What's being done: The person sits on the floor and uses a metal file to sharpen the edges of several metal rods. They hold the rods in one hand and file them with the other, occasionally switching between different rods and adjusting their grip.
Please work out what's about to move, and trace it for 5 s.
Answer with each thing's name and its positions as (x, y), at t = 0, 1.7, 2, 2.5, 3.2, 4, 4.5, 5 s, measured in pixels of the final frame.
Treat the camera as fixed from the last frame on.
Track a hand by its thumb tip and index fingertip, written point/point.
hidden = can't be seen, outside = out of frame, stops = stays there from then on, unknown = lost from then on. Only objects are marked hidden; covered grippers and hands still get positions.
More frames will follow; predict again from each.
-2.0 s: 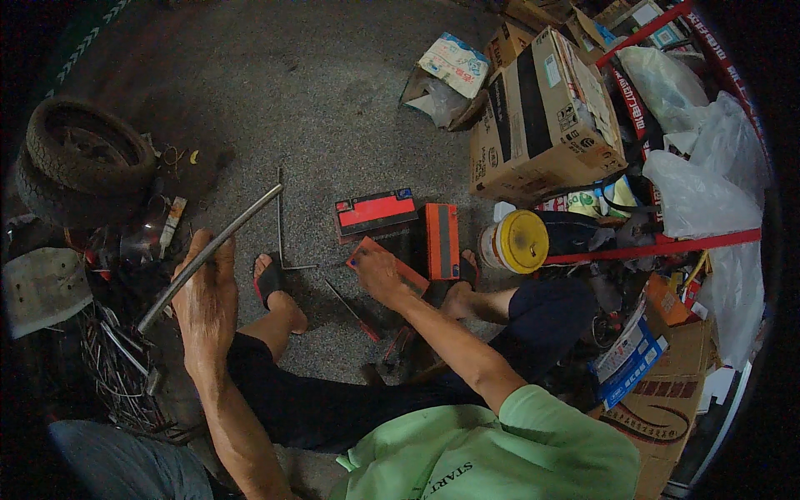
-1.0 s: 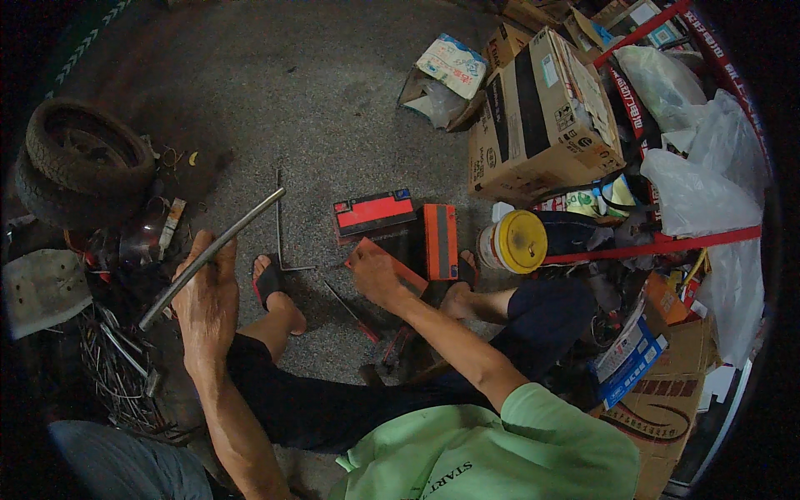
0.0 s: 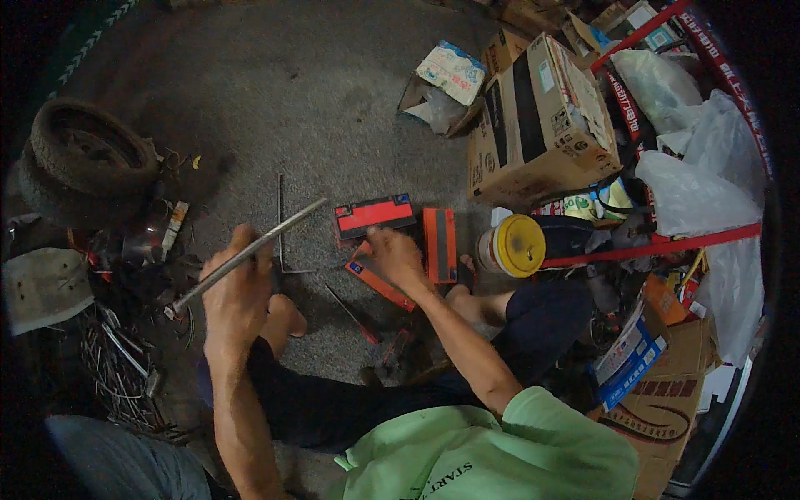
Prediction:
metal T-handle socket wrench: (248, 251) (443, 265) (374, 277) (379, 271) (375, 261) (371, 270) (365, 256) (383, 265)
left hand: (268, 244)/(256, 243) (371, 276)/(359, 264) (364, 279)/(355, 270) (380, 270)/(366, 254) (372, 255)/(373, 245) (378, 272)/(378, 261) (368, 273)/(367, 255) (380, 280)/(387, 263)
right hand: (371, 240)/(376, 241) (430, 271)/(444, 280) (372, 293)/(371, 287) (380, 287)/(374, 278) (406, 262)/(421, 249) (375, 276)/(379, 258) (356, 269)/(368, 261) (364, 257)/(370, 251)

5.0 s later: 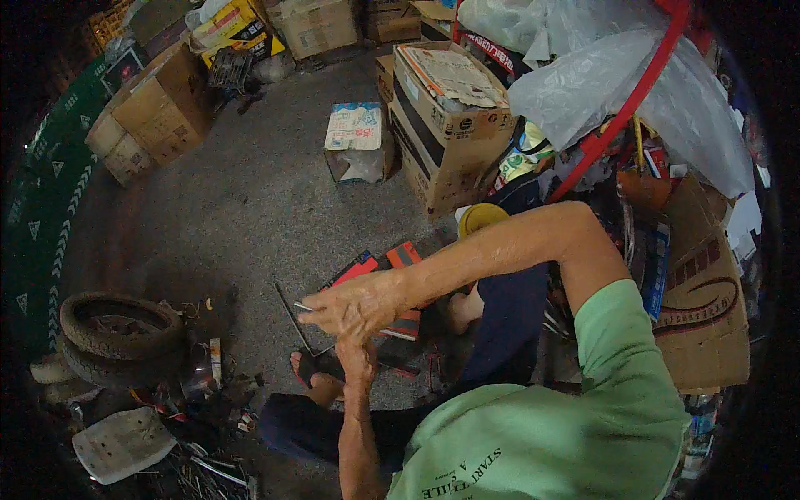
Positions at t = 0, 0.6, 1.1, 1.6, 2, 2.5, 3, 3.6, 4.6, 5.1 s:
metal T-handle socket wrench: (351, 321) (326, 326) (327, 319) (330, 330) (327, 328) (332, 324) (328, 329) (326, 321) (327, 323) (315, 337)
left hand: (360, 332)/(358, 317) (343, 332)/(338, 323) (343, 329)/(342, 323) (350, 332)/(348, 327) (344, 330)/(344, 325) (345, 334)/(343, 324) (345, 333)/(341, 326) (345, 328)/(341, 321) (338, 328)/(338, 323) (335, 333)/(332, 326)
right hand: (330, 324)/(332, 318) (322, 333)/(323, 329) (318, 331)/(316, 323) (316, 318)/(319, 313) (327, 335)/(333, 322) (322, 336)/(324, 329) (310, 329)/(316, 324) (309, 328)/(334, 325) (317, 329)/(315, 319) (324, 347)/(323, 340)

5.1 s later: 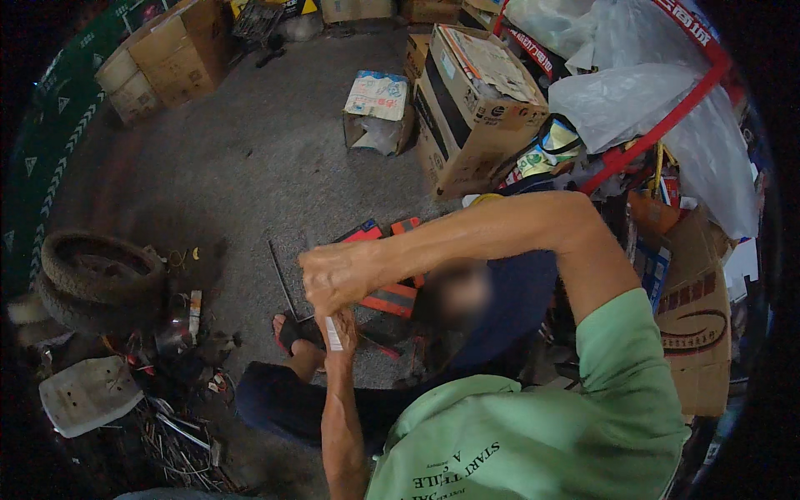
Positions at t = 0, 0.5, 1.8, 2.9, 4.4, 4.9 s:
metal T-handle socket wrench: (320, 294) (329, 293) (342, 275) (331, 292) (339, 297) (336, 308)
left hand: (339, 294)/(336, 286) (348, 300)/(342, 294) (307, 275)/(327, 287) (339, 312)/(332, 293) (336, 302)/(334, 287) (349, 303)/(345, 301)
right hand: (330, 306)/(330, 298) (327, 304)/(331, 283) (352, 283)/(359, 278) (317, 259)/(341, 269) (321, 289)/(292, 273) (319, 286)/(314, 276)

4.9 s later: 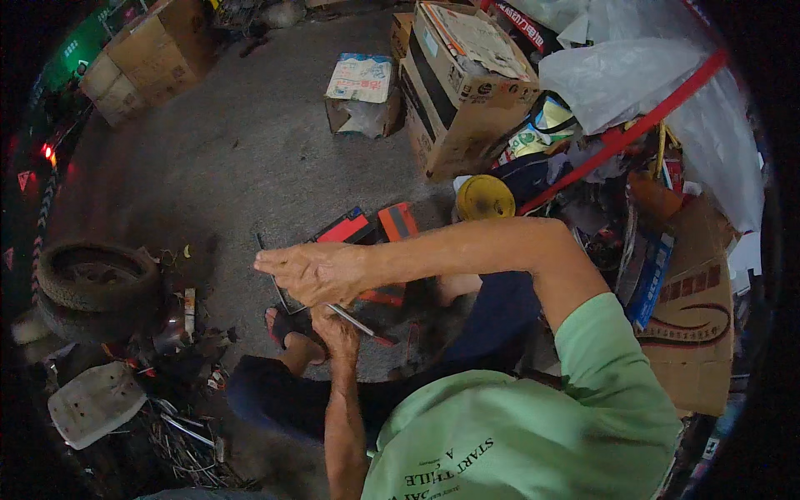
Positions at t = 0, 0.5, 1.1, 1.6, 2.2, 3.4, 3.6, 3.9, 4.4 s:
metal T-handle socket wrench: (324, 301) (313, 285) (308, 285) (316, 279) (316, 285) (316, 272) (388, 223) (505, 237) (501, 234)
left hand: (336, 296)/(333, 294) (343, 295)/(336, 290) (341, 296)/(332, 288) (349, 297)/(334, 287) (340, 300)/(333, 293) (348, 283)/(346, 277) (384, 268)/(374, 252) (482, 272)/(465, 240) (484, 271)/(462, 237)
right hand: (305, 279)/(299, 270) (301, 285)/(313, 280) (324, 298)/(317, 281) (307, 303)/(315, 289) (293, 303)/(310, 289) (294, 292)/(315, 273) (367, 242)/(389, 227) (500, 235)/(506, 238) (500, 232)/(510, 237)

